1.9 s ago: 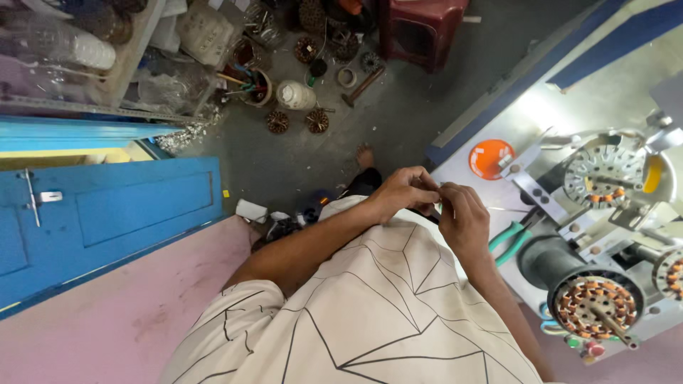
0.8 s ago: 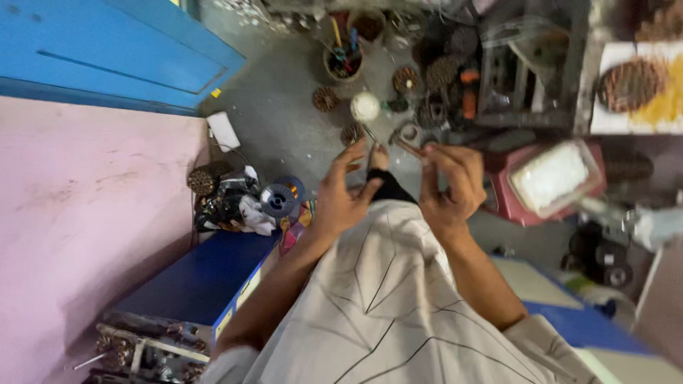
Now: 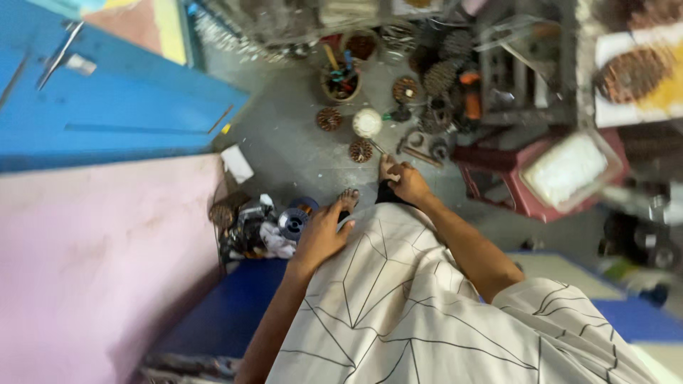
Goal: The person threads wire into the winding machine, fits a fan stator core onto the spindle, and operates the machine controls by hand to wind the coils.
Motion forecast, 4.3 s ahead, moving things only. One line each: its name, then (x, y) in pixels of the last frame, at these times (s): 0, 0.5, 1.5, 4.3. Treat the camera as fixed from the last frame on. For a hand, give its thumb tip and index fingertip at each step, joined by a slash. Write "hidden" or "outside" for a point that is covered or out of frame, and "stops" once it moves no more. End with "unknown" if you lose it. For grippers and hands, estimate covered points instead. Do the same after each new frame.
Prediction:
left hand: (353, 223)/(346, 205) (402, 248)/(401, 227) (673, 168)/(666, 168) (677, 208)/(669, 203)
right hand: (391, 184)/(390, 172) (451, 215)/(451, 206) (582, 328)/(581, 316) unknown

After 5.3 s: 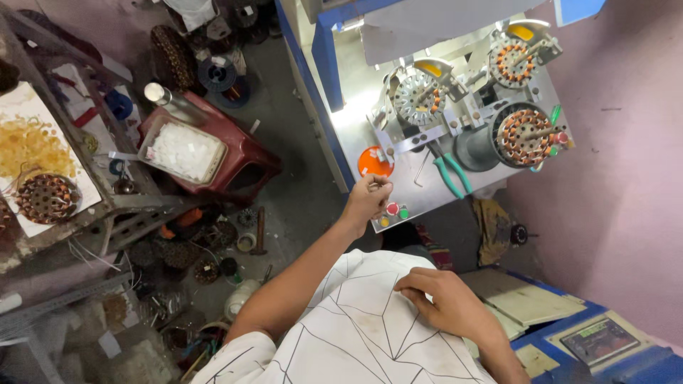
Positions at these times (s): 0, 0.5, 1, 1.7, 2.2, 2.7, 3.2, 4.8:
thin white plastic tube: hidden (397, 225) (384, 234) hidden hidden (384, 209) (420, 268) (517, 222)
short piece of thin wire: hidden hidden hidden hidden (16, 179) (345, 223) (411, 263) hidden
left hand: (391, 186)/(390, 186) (395, 188)/(392, 183) (328, 218)/(325, 203) unknown
right hand: (407, 293)/(399, 288) (407, 231)/(404, 224) (353, 254)/(352, 248) (344, 294)/(344, 289) (335, 236)/(337, 218) (369, 216)/(366, 211) (416, 272)/(421, 267) (503, 218)/(512, 207)

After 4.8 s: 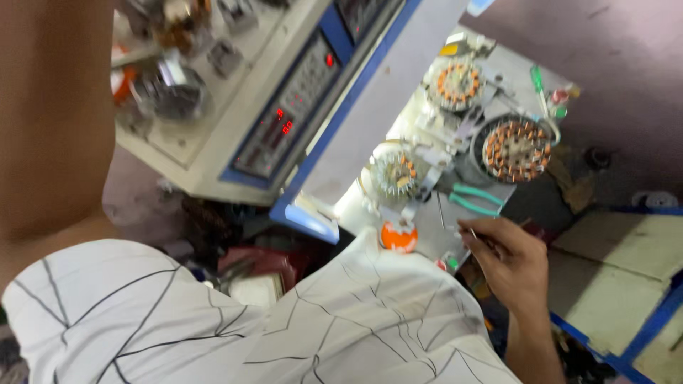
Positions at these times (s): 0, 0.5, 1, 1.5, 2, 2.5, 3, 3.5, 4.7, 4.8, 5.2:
thin white plastic tube: (480, 239) (377, 246) (354, 230) (385, 249) (390, 254) (390, 254) (390, 255) (377, 243) (386, 246) (363, 232) (362, 229)
right hand: (465, 241)/(466, 227) (369, 256)/(373, 247) (352, 231)/(357, 232) (360, 223)/(364, 225) (363, 226)/(366, 228) (364, 227)/(367, 229) (366, 227)/(370, 230) (349, 212)/(353, 215) (348, 211)/(351, 214) (347, 211)/(349, 213) (339, 208)/(344, 209)

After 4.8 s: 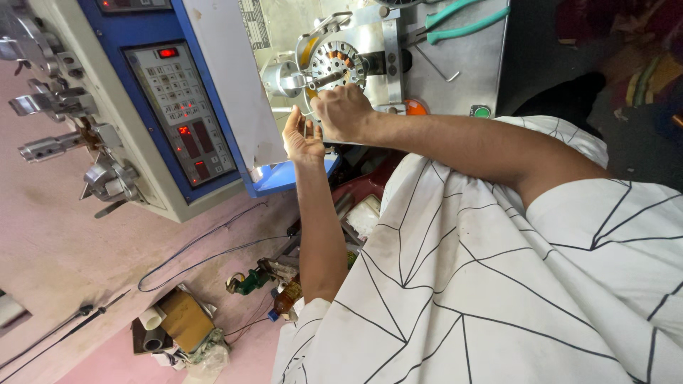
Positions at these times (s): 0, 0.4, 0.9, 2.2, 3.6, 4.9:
thin white plastic tube: (374, 113) (372, 110) (397, 101) (406, 115) (416, 123) (418, 119)
left hand: (293, 109)/(295, 114) (293, 114)/(300, 113) (297, 113)/(304, 110) (299, 114)/(309, 109) (304, 118)/(313, 107) (316, 120)/(322, 114)
right hand: (329, 113)/(331, 114) (320, 115)/(326, 112) (318, 109)/(322, 108) (313, 112)/(316, 106) (316, 119)/(320, 112) (335, 132)/(329, 123)

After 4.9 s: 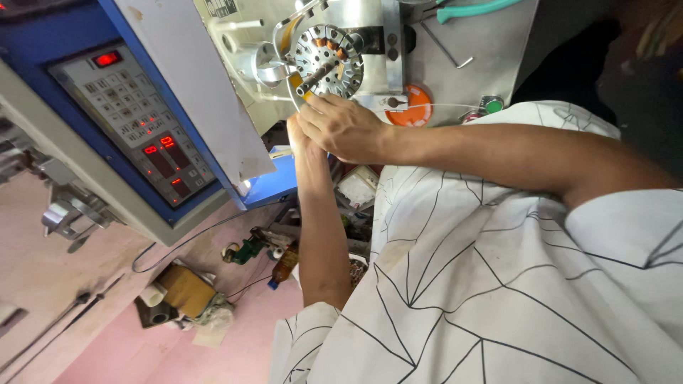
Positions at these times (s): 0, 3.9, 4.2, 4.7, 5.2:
thin white plastic tube: (411, 106) (383, 113) hidden hidden hidden
left hand: (298, 101)/(303, 95) (299, 102)/(310, 89) (326, 73)/(316, 64) (310, 76)/(297, 67) (314, 101)/(292, 96)
right hand: (320, 131)/(313, 122) (432, 80)/(446, 77) (324, 116)/(317, 107) (328, 107)/(324, 99) (306, 40)/(296, 23)

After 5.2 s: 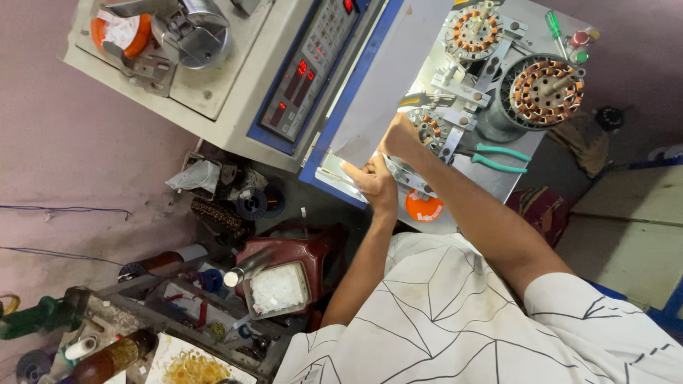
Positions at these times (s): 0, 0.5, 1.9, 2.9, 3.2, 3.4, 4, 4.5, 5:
left hand: (377, 156)/(358, 148) (378, 142)/(376, 139) (379, 145)/(375, 138) (373, 150)/(370, 147) (374, 144)/(375, 145) (376, 144)/(375, 144) (377, 146)/(376, 143) (378, 147)/(376, 143) (378, 147)/(365, 142)
right hand: (371, 132)/(370, 121) (383, 137)/(384, 135) outside (380, 136)/(389, 132) (385, 138)/(385, 138) (387, 138)/(388, 138) (383, 142)/(392, 139) (382, 136)/(383, 130) (381, 135)/(382, 129)

